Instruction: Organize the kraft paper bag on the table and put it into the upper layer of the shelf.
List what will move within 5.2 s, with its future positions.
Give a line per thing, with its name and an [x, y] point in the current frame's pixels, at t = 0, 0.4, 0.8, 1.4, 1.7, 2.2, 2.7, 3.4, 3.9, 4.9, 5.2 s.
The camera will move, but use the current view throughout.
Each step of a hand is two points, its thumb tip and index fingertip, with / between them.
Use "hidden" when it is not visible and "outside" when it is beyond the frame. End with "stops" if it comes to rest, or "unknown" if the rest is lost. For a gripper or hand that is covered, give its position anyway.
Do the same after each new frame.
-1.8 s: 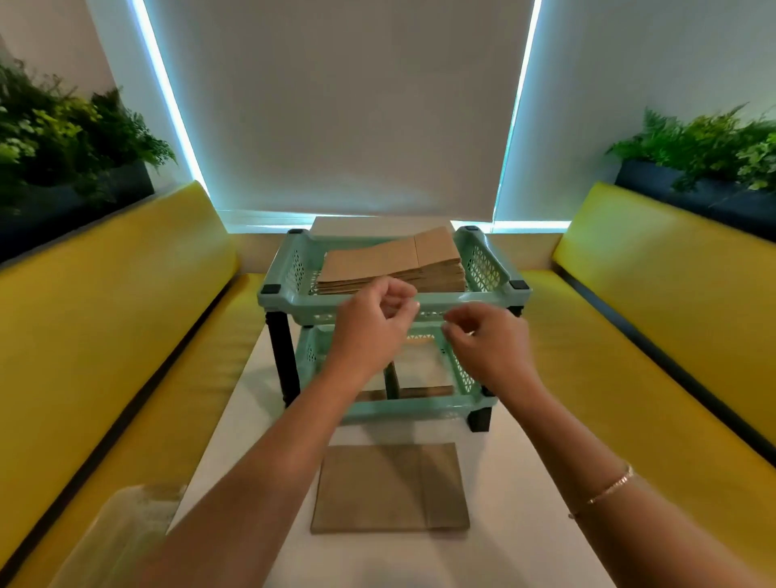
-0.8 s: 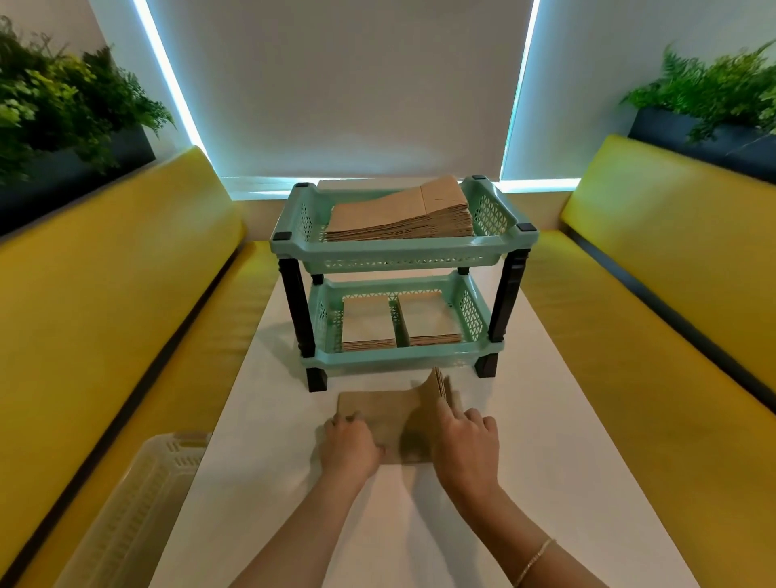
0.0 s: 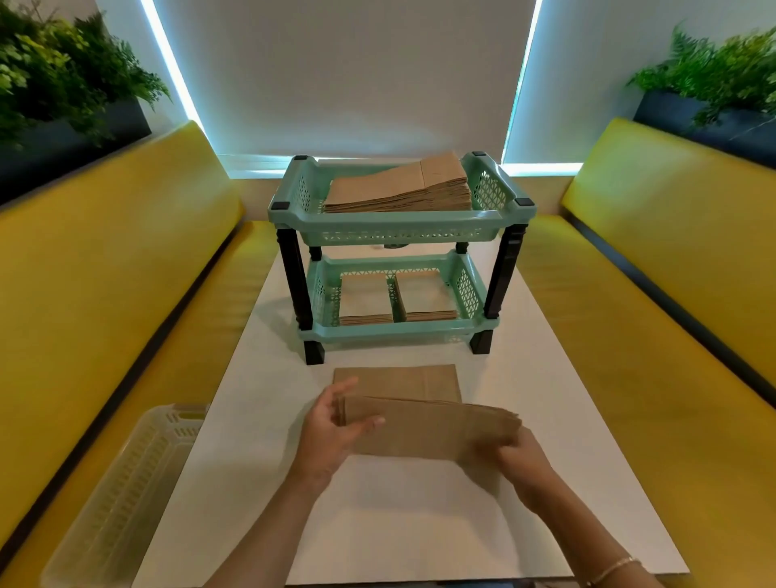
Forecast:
thin bundle of large kraft paper bags: [427, 428] [425, 429] [425, 416] [428, 420] [428, 436] [383, 262] [400, 131] [397, 179] [406, 160] [395, 176] [395, 176]
thin bundle of large kraft paper bags: [396, 384] [396, 384] [396, 384] [396, 384] [396, 384] [396, 384] [396, 384] [396, 384] [396, 384] [410, 408] [418, 381]
left hand: [383, 426]/[358, 383] [391, 442]/[379, 413] [380, 415]/[371, 392] [430, 440]/[415, 408] [432, 451]/[419, 420] [427, 289]/[409, 283] [346, 137]/[323, 122] [357, 187]/[334, 192] [391, 147]/[373, 137] [382, 421]/[329, 380] [388, 380]/[361, 349]
right hand: [475, 449]/[461, 423] [473, 439]/[467, 416] [489, 434]/[489, 426] [447, 449]/[435, 432] [438, 460]/[433, 440] [447, 312]/[446, 294] [460, 116]/[463, 110] [452, 153]/[456, 155] [452, 136]/[460, 118] [448, 407]/[452, 392] [453, 395]/[461, 362]

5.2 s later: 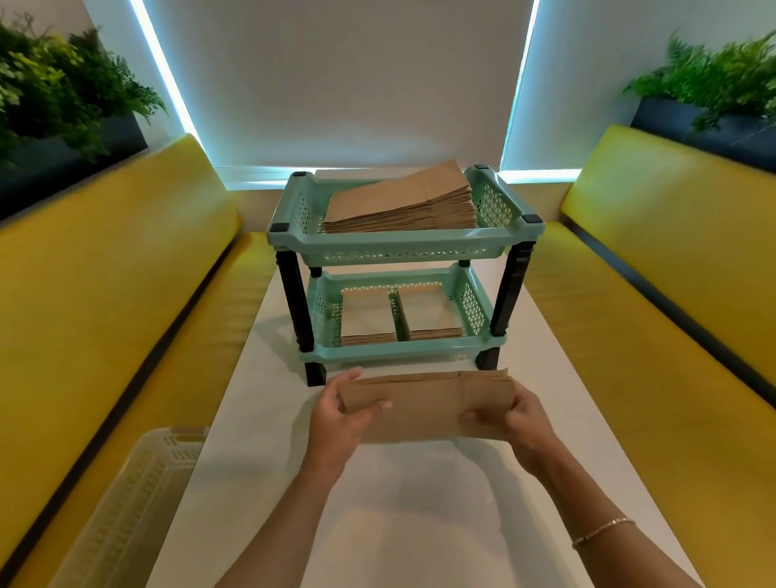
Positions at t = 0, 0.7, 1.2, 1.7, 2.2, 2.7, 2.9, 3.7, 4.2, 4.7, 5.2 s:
thin bundle of large kraft paper bags: [426, 407] [426, 413] [427, 365] [396, 126] [399, 184] [401, 183] [400, 190] hidden hidden hidden hidden
thick stack of large kraft paper bags: [401, 216] [401, 216] [401, 216] [401, 216] [401, 216] [405, 207] [405, 210] [400, 199] [412, 165] [408, 174] [413, 179]
left hand: [393, 406]/[364, 372] [399, 415]/[381, 402] [384, 381]/[375, 362] [346, 149]/[323, 137] [349, 205]/[336, 202] [356, 211]/[345, 212] [355, 210]/[341, 208] [353, 214]/[348, 206] [370, 210]/[360, 197] [372, 194]/[347, 156] [418, 212]/[411, 162]
right hand: [462, 420]/[469, 386] [461, 422]/[461, 406] [476, 376]/[473, 352] [457, 124]/[462, 117] [453, 165]/[455, 169] [429, 181]/[450, 196] [421, 180]/[449, 206] [416, 189]/[433, 202] [453, 201]/[440, 176] [446, 220]/[440, 188] [457, 200]/[461, 163]

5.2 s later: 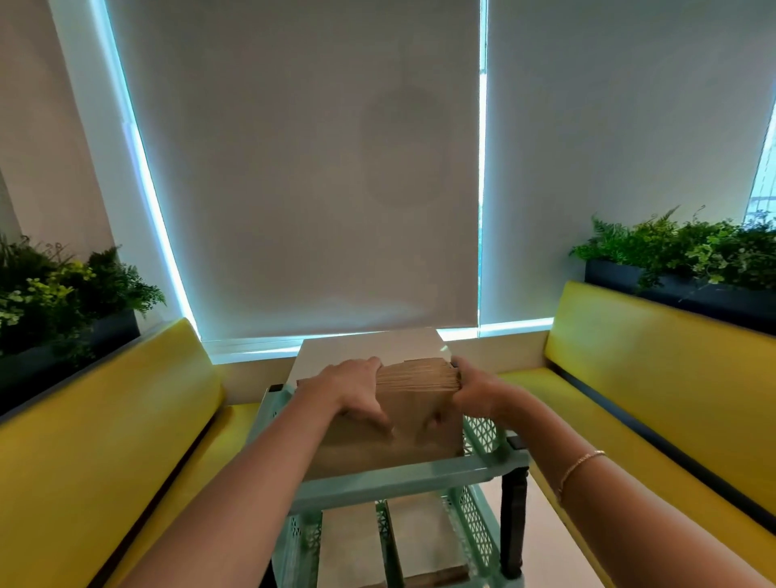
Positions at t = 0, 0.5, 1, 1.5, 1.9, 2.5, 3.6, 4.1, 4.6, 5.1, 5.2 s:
thick stack of large kraft paper bags: [386, 418] [387, 421] [386, 419] [382, 420] [381, 423] [366, 391] [385, 384] [383, 384] [376, 418] stops
left hand: [398, 432]/[387, 371] [394, 431]/[383, 378] [398, 432]/[384, 372] [392, 424]/[386, 387] [390, 422]/[389, 382] [319, 353]/[309, 334] [377, 461]/[363, 402] [338, 407]/[345, 361] [329, 433]/[338, 372] stops
right hand: [437, 420]/[435, 374] [390, 373]/[415, 333] [443, 324]/[406, 367] [434, 428]/[423, 357] [431, 428]/[403, 368] [425, 411]/[414, 375] [398, 434]/[390, 405] [446, 359]/[433, 343] [421, 399]/[433, 332] [410, 402]/[408, 387] [416, 404]/[422, 388]

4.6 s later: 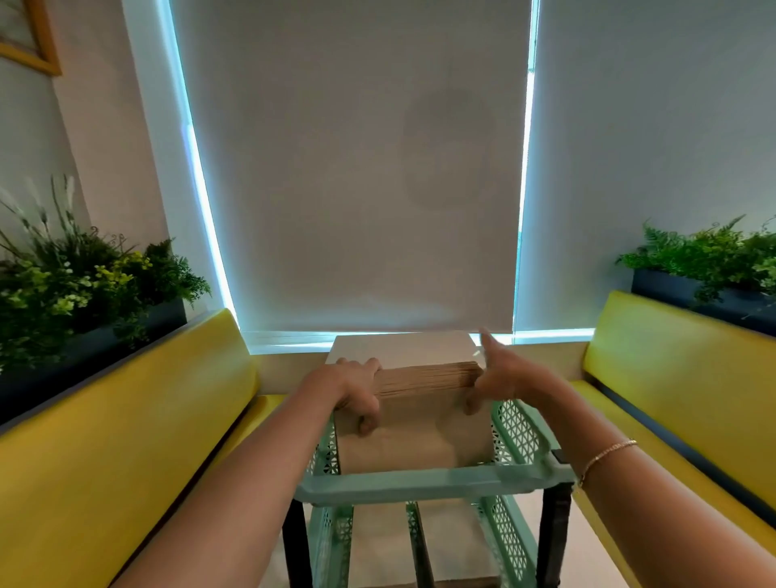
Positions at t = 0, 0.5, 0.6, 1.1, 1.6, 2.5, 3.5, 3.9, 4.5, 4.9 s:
left hand: [368, 430]/[377, 370] [369, 428]/[382, 372] [367, 424]/[381, 366] [351, 437]/[348, 385] [365, 390]/[366, 395] [358, 392]/[355, 397] [415, 448]/[413, 457] [393, 556]/[381, 534] [385, 582]/[371, 563] [381, 583]/[367, 555]
right hand: [461, 404]/[474, 336] [450, 405]/[449, 390] [456, 408]/[462, 392] [468, 413]/[464, 397] [461, 394]/[472, 394] [449, 399]/[463, 404] [451, 491]/[452, 496] [453, 557]/[482, 544] [435, 571]/[443, 559] [435, 566]/[455, 557]

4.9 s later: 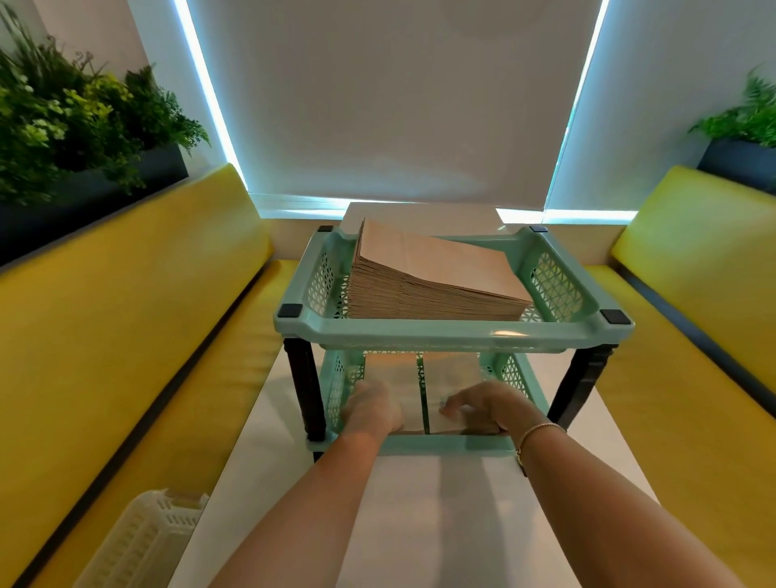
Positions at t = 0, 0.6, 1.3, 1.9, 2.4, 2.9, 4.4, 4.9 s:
stack of small kraft paper bags: [458, 393] [452, 388] [449, 559] [456, 553] [443, 547] [439, 539] [475, 391] [467, 391]
left hand: [390, 419]/[377, 397] [390, 415]/[377, 396] [435, 571]/[420, 502] [436, 578]/[404, 530] [430, 587]/[397, 522] [437, 534]/[423, 504] [462, 396]/[450, 395] [475, 407]/[450, 406]
right hand: [442, 410]/[461, 405] [438, 393]/[451, 395] outside/[473, 527] outside/[507, 524] outside/[482, 524] outside/[475, 533] [485, 399]/[485, 402] [473, 412]/[472, 411]

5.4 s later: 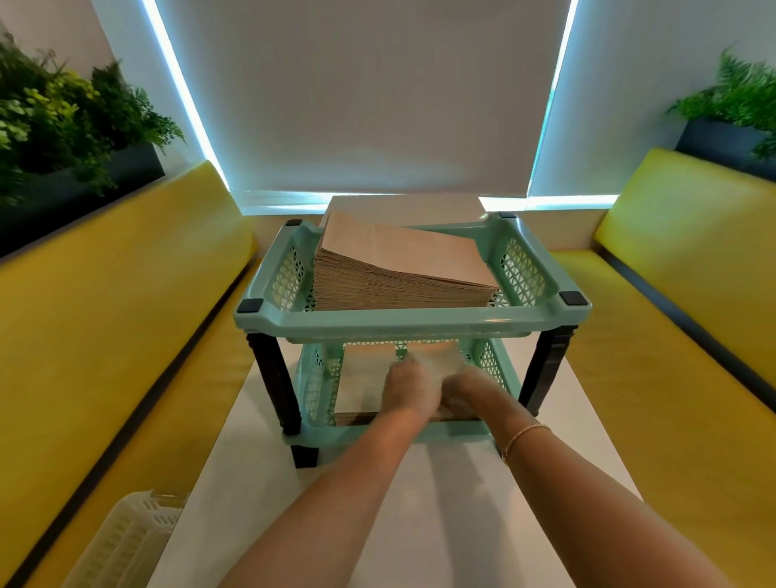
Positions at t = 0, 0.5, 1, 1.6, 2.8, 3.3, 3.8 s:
stack of small kraft paper bags: [365, 383] [371, 384] [373, 385] [378, 385] [412, 582] [426, 562] [420, 573]
left hand: [415, 377]/[409, 367] [383, 401]/[363, 394] [383, 407]/[358, 396] [397, 401]/[368, 396] outside/[370, 523] outside/[377, 520] outside/[368, 550]
right hand: [443, 387]/[450, 385] [437, 370]/[466, 353] [431, 378]/[459, 362] [436, 372]/[467, 350] outside/[464, 583] outside/[467, 533] outside/[456, 558]

